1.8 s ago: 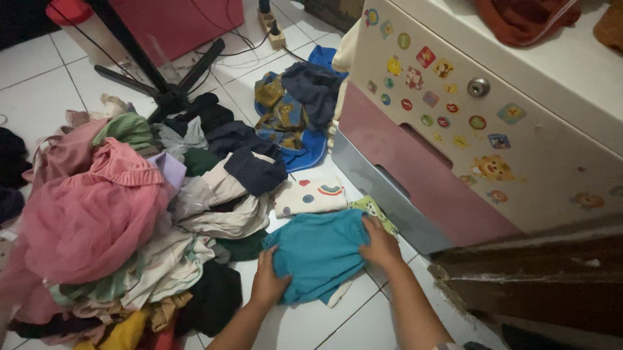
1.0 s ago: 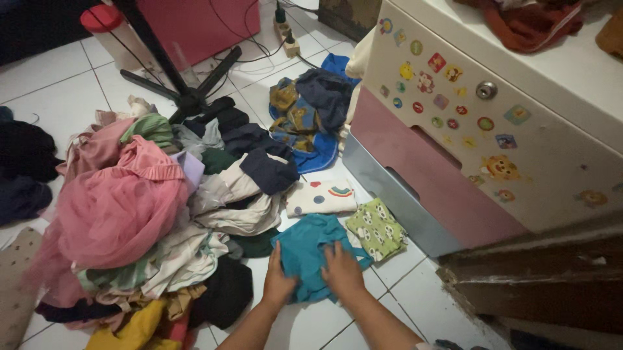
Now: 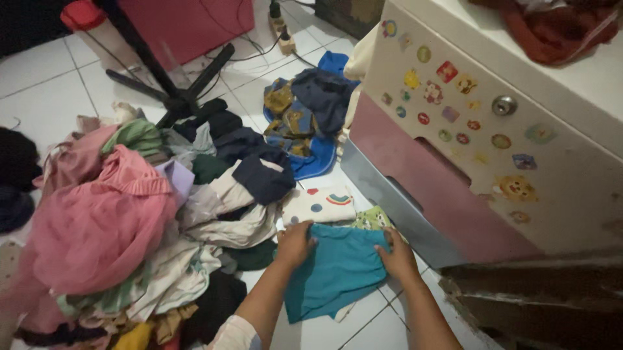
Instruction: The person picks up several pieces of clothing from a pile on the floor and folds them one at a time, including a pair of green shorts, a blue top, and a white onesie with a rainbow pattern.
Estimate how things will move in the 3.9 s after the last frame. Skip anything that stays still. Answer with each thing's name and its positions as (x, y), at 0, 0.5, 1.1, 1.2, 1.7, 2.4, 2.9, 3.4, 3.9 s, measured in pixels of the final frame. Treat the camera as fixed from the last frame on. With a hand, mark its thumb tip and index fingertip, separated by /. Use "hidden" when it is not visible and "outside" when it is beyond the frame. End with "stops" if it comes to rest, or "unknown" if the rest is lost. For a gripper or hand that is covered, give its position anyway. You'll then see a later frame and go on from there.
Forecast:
teal shorts: (334, 267) (342, 267) (322, 266) (321, 272) (316, 276) (297, 288) (297, 297) (340, 255) (354, 247)
white lettered T-shirt with teal trim: (343, 312) (343, 312) (343, 312) (343, 312) (343, 312) (343, 312) (343, 312) (311, 257) (319, 266)
left hand: (313, 241)/(309, 221) (323, 271)/(327, 258) (318, 303)/(320, 276) (317, 319)/(320, 280) (298, 307)/(306, 286) (281, 264)/(289, 265) (298, 273)/(296, 263) (325, 286)/(310, 251) (310, 287)/(305, 268)
right hand: (376, 248)/(384, 228) (375, 246)/(384, 231) (322, 276)/(331, 250) (329, 270)/(331, 254) (325, 279)/(352, 245) (288, 299)/(288, 282) (294, 286)/(298, 272) (352, 240)/(346, 243) (368, 230)/(347, 228)

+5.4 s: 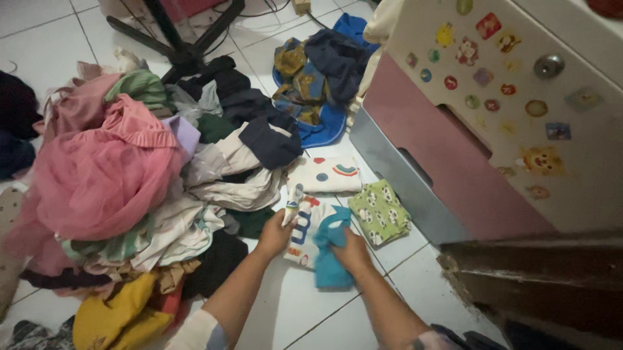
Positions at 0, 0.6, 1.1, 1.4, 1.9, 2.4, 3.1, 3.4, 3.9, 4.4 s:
teal shorts: (332, 253) (335, 273) (399, 227) (381, 210) (315, 247) (313, 249) (311, 229) (312, 219) hidden hidden
white lettered T-shirt with teal trim: (307, 228) (295, 206) (310, 188) (315, 239) (303, 238) (305, 234) (312, 236) (314, 232) (309, 234) (308, 253)
left hand: (296, 219)/(292, 212) (287, 201)/(282, 186) (307, 217)/(312, 205) (313, 287)/(336, 276) (275, 269)/(283, 249) (282, 274)/(294, 249) (298, 262)/(295, 238) (307, 249)/(293, 232) (295, 230)/(292, 236) (301, 252)/(295, 234)
right hand: (332, 247)/(342, 231) (330, 262)/(335, 247) (398, 219)/(407, 217) (379, 208)/(396, 193) (321, 273)/(303, 263) (322, 291)/(305, 268) (338, 242)/(337, 231) (340, 224)/(343, 227) (313, 236)/(308, 217) (309, 264)/(308, 228)

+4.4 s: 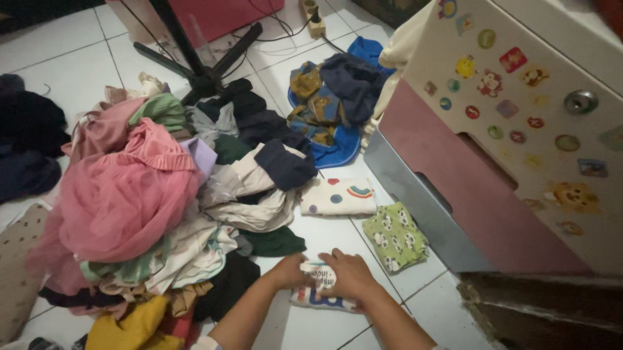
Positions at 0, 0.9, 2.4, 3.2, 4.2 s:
white lettered T-shirt with teal trim: (321, 286) (321, 234) (315, 212) stops
folded white rainbow-print garment: (338, 196) (338, 196) (344, 194) (355, 202) (355, 202)
white rainbow-print onesie with mint trim: (192, 256) (192, 256) (192, 256) (213, 203) (347, 254)
left hand: (313, 282)/(306, 262) (305, 270)/(301, 246) (287, 230)/(281, 212) (177, 217)/(183, 195) (332, 326)/(341, 245)
right hand: (321, 297)/(320, 257) (327, 259)/(314, 239) (351, 212)/(356, 198) (263, 266)/(278, 212) (414, 217)/(377, 206)

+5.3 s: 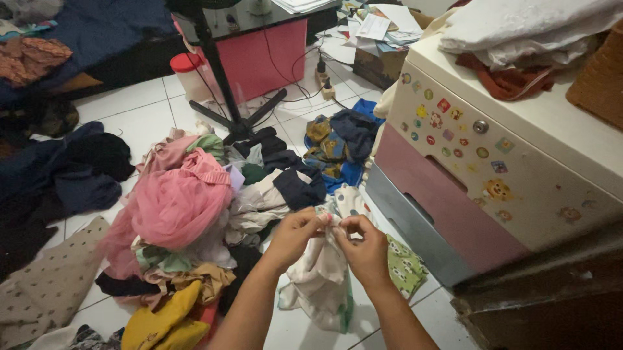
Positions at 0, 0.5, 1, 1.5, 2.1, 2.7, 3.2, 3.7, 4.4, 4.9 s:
white rainbow-print onesie with mint trim: (321, 267) (316, 236) (327, 264) (373, 268) (360, 235) (371, 279) (326, 249) (336, 255) (346, 241) (338, 265)
left hand: (323, 216)/(331, 226) (252, 192)/(266, 188) (344, 242)/(353, 248) (366, 277)/(366, 284) (371, 268)/(380, 255) (383, 349)/(404, 319) (294, 225)/(309, 236) (306, 226)/(320, 225) (323, 244)/(318, 225) (343, 269)/(351, 272)
right hand: (333, 232)/(339, 228) (381, 229)/(380, 233) (333, 255)/(327, 249) (356, 226)/(344, 221) (357, 231)/(346, 228) (347, 219)/(336, 216) (352, 238)/(341, 239) (379, 216)/(348, 221) (408, 214)/(365, 205) (358, 243)/(341, 235)

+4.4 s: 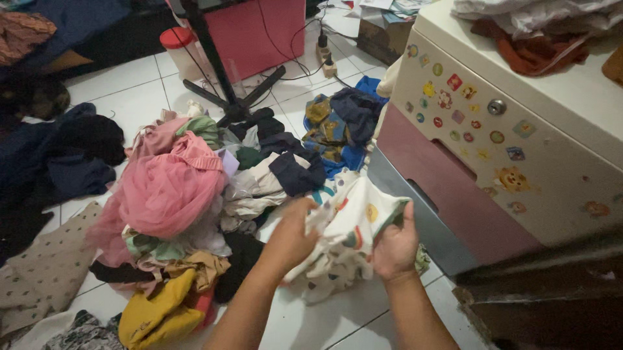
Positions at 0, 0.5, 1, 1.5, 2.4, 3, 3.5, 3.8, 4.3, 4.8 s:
white rainbow-print onesie with mint trim: (343, 233) (335, 258) (295, 230) (326, 235) (357, 233) (369, 260) (383, 244) (402, 237) (373, 205) (323, 234)
left hand: (319, 236)/(313, 216) (340, 262)/(349, 264) (243, 127)/(282, 146) (304, 187)/(301, 163) (362, 200)/(376, 210) (376, 241)/(389, 228) (365, 215)/(367, 209) (345, 254)/(340, 252) (288, 180)/(277, 170) (260, 175)/(253, 159)
right hand: (410, 205)/(363, 196) (354, 237)/(337, 228) (344, 237)/(351, 203) (376, 221)/(376, 215) (382, 222)/(384, 204) (385, 241)/(373, 230) (449, 204)/(431, 195) (510, 150)/(493, 151) (548, 123)/(541, 126) (375, 337)/(378, 325)

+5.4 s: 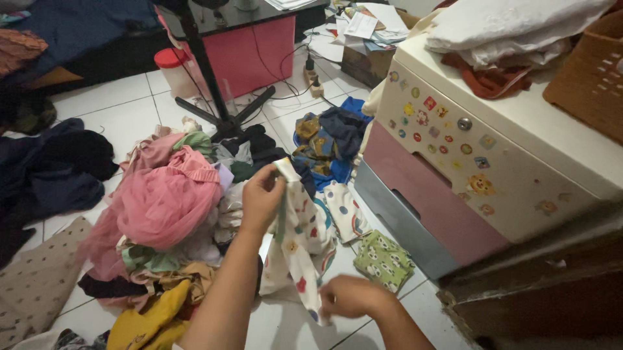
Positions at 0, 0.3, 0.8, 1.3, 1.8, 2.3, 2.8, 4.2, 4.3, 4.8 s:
white rainbow-print onesie with mint trim: (297, 243) (308, 248) (319, 236) (327, 244) (338, 246) (335, 237) (320, 239) (313, 229) (311, 229) (301, 230)
left hand: (282, 178)/(283, 166) (317, 180)/(316, 172) (318, 184)/(323, 168) (323, 181)/(327, 172) (309, 168)/(302, 166) (316, 171)/(307, 173) (278, 198)/(289, 191) (313, 197)/(318, 194) (313, 193)/(319, 192) (286, 181)/(284, 189)
right hand: (324, 308)/(325, 302) (309, 264)/(306, 233) (313, 243)/(326, 230) (353, 228)/(364, 214) (364, 224)/(361, 215) (400, 220)/(395, 218) (396, 228)/(395, 220) (329, 225)/(326, 214) (324, 229)/(321, 214) (338, 207)/(338, 211)

